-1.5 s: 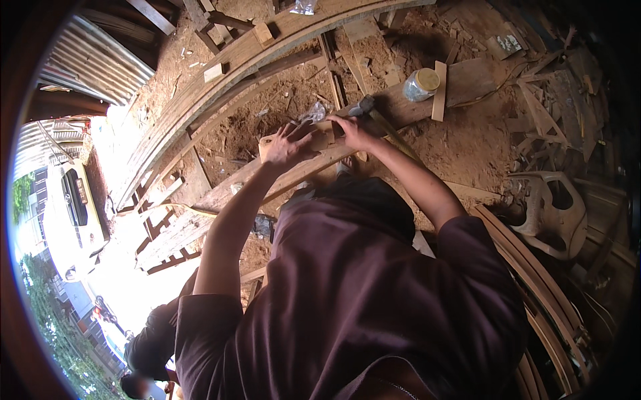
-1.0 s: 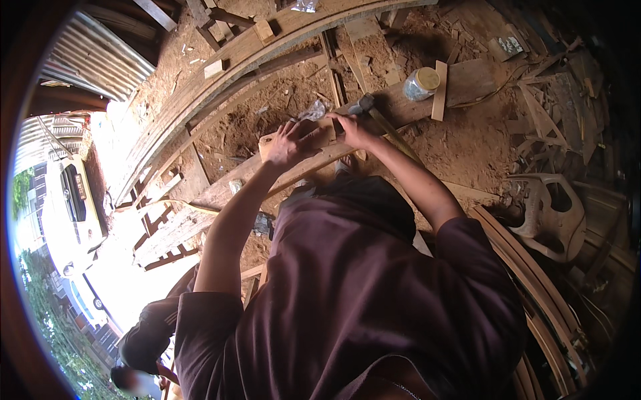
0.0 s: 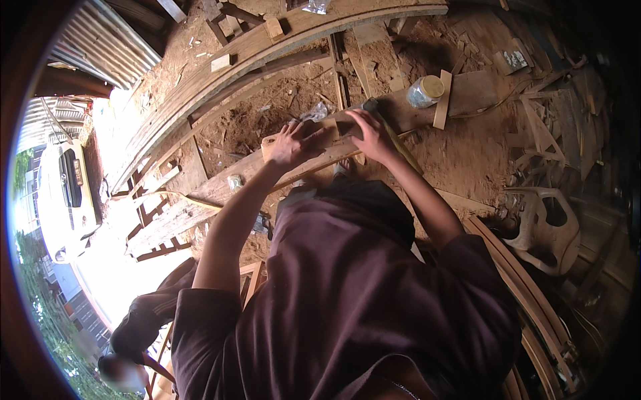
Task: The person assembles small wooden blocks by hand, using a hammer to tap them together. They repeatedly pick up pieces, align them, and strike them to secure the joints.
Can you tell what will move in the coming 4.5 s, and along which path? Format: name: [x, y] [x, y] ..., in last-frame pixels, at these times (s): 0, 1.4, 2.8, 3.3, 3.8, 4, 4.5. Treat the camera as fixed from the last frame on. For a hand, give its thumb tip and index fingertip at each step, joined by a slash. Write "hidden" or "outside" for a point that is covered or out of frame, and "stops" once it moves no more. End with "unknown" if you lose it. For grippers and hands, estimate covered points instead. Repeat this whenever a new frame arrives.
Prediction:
small wooden board with attached block: [301, 138] [302, 146] [307, 141] [303, 134] [286, 148] [269, 159] [239, 175]
hammer with yellow handle: [393, 135] [384, 128] [358, 133] stops
left hand: [315, 150]/[324, 126] [330, 152]/[330, 123] [331, 149]/[326, 117] [326, 145]/[321, 113] [299, 160]/[297, 133] [277, 161]/[286, 139] [239, 179]/[261, 171]
right hand: [350, 136]/[349, 113] [399, 149]/[405, 133] [336, 124]/[335, 125] [333, 114]/[332, 113] [306, 127]/[307, 126] [294, 129]/[298, 126] [276, 144]/[278, 148]

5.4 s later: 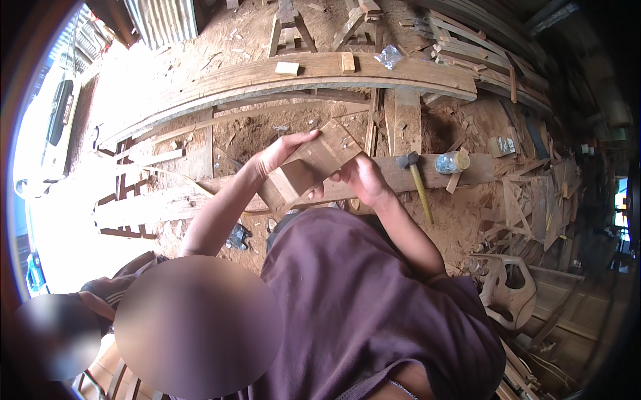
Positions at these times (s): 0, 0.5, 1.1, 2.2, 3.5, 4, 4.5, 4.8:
small wooden board with attached block: [309, 166] [306, 172] [302, 171] [311, 150] [306, 186] [304, 190] [426, 180] hidden
left hand: [316, 126]/[340, 156] [308, 139]/[325, 163] [302, 142]/[320, 164] [335, 167]/[324, 107] [291, 170]/[288, 174] [290, 176]/[284, 176] [438, 61]/[446, 76] [545, 209]/[533, 211]
right hand: [346, 143]/[329, 146] [350, 139]/[319, 149] [335, 151]/[320, 152] [327, 139]/[325, 136] [318, 190]/[321, 185] [386, 249]/[387, 245] [388, 281]/[388, 277] [417, 289]/[414, 287]

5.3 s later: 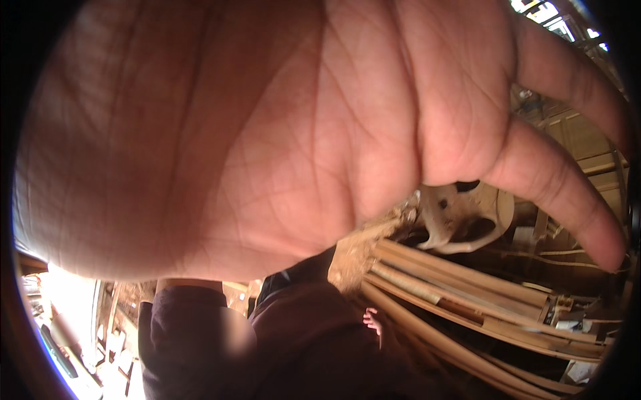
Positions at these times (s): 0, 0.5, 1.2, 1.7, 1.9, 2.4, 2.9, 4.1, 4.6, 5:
wide flat rectangular wooden board: hidden hidden hidden hidden hidden hidden hidden [145, 38] [138, 40] [145, 52]
left hand: [324, 213]/[337, 195] [432, 75]/[428, 80] [150, 11]/[137, 28] unknown
right hand: [368, 310]/[366, 309] [419, 218]/[415, 219] [363, 98]/[362, 102] [320, 46]/[318, 49] [309, 33]/[307, 36] [291, 31]/[291, 35] [264, 13]/[263, 15] [140, 46]/[143, 50] [140, 43]/[143, 45] [151, 45]/[155, 46]

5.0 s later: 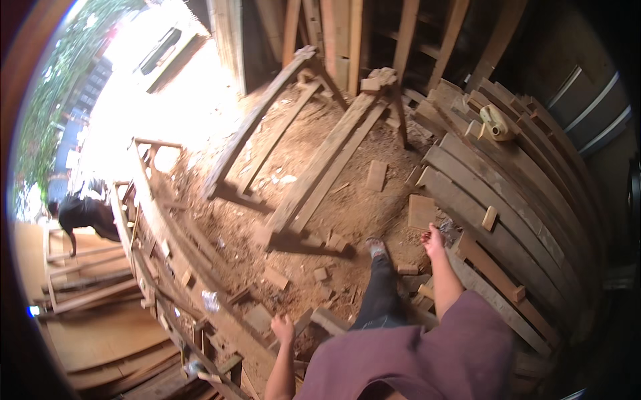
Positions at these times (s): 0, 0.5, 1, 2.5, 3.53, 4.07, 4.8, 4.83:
wide flat rectangular wooden board: [422, 212] [462, 340] [477, 386] [325, 395] [231, 392] [177, 377] stops
left hand: [287, 316]/[282, 314] [292, 345]/[282, 332] [289, 348]/[284, 332] outside unknown
right hand: [431, 223]/[429, 228] [477, 345]/[470, 351] [470, 397]/[467, 395] outside outside [184, 389]/[186, 389] [174, 377]/[180, 383] [176, 378]/[182, 385]

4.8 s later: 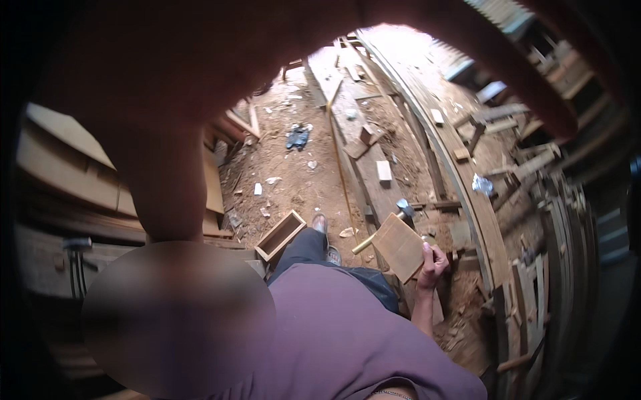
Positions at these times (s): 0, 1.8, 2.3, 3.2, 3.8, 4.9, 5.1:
small wooden board with attached block: [365, 140] [368, 169] [363, 162] [392, 187] stops
wide flat rectangular wooden board: [400, 247] [353, 233] [365, 241] [368, 147] [349, 152] [359, 155] [360, 152]
left hand: outside/[540, 52] [353, 169]/[345, 177] [357, 159]/[352, 165] [368, 115]/[369, 123] [348, 134]/[349, 137] [342, 157]/[371, 155] [343, 154]/[371, 153]
right hand: [427, 244]/[427, 260] [336, 253]/[338, 254] [350, 260]/[347, 257] [371, 167]/[366, 169] [357, 173]/[360, 179] [371, 188]/[389, 186] [374, 186]/[393, 196]

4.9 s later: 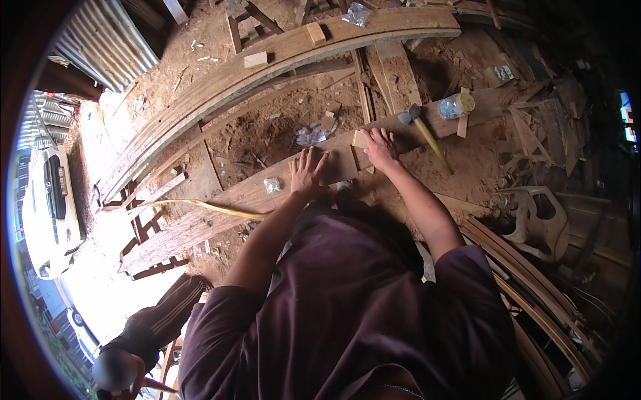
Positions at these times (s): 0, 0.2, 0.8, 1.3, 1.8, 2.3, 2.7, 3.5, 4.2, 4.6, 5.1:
wide flat rectangular wooden board: [325, 168] [324, 166] [335, 152] [331, 151] [332, 152] [330, 155] [326, 156] [311, 155] stops
small wooden block: [365, 139] [376, 138] [367, 146] [359, 153] [359, 153] [361, 156] [358, 154] [382, 144] stops
left hand: [328, 189]/[327, 152] [326, 188]/[325, 153] [328, 180]/[331, 137] [323, 174]/[329, 141] [324, 176]/[332, 146] [323, 178]/[334, 149] [320, 178]/[329, 149] [327, 163]/[306, 144] [277, 192]/[260, 179] [280, 189]/[272, 180] [285, 185]/[283, 176]
right hand: [367, 151]/[363, 129] [370, 148]/[381, 126] [349, 162]/[345, 146] [354, 164]/[356, 140] [351, 165]/[355, 139] [348, 169]/[353, 143] [347, 168]/[350, 141] [380, 156]/[384, 135] [422, 176]/[429, 161] [365, 163]/[361, 149] [284, 178]/[281, 172]

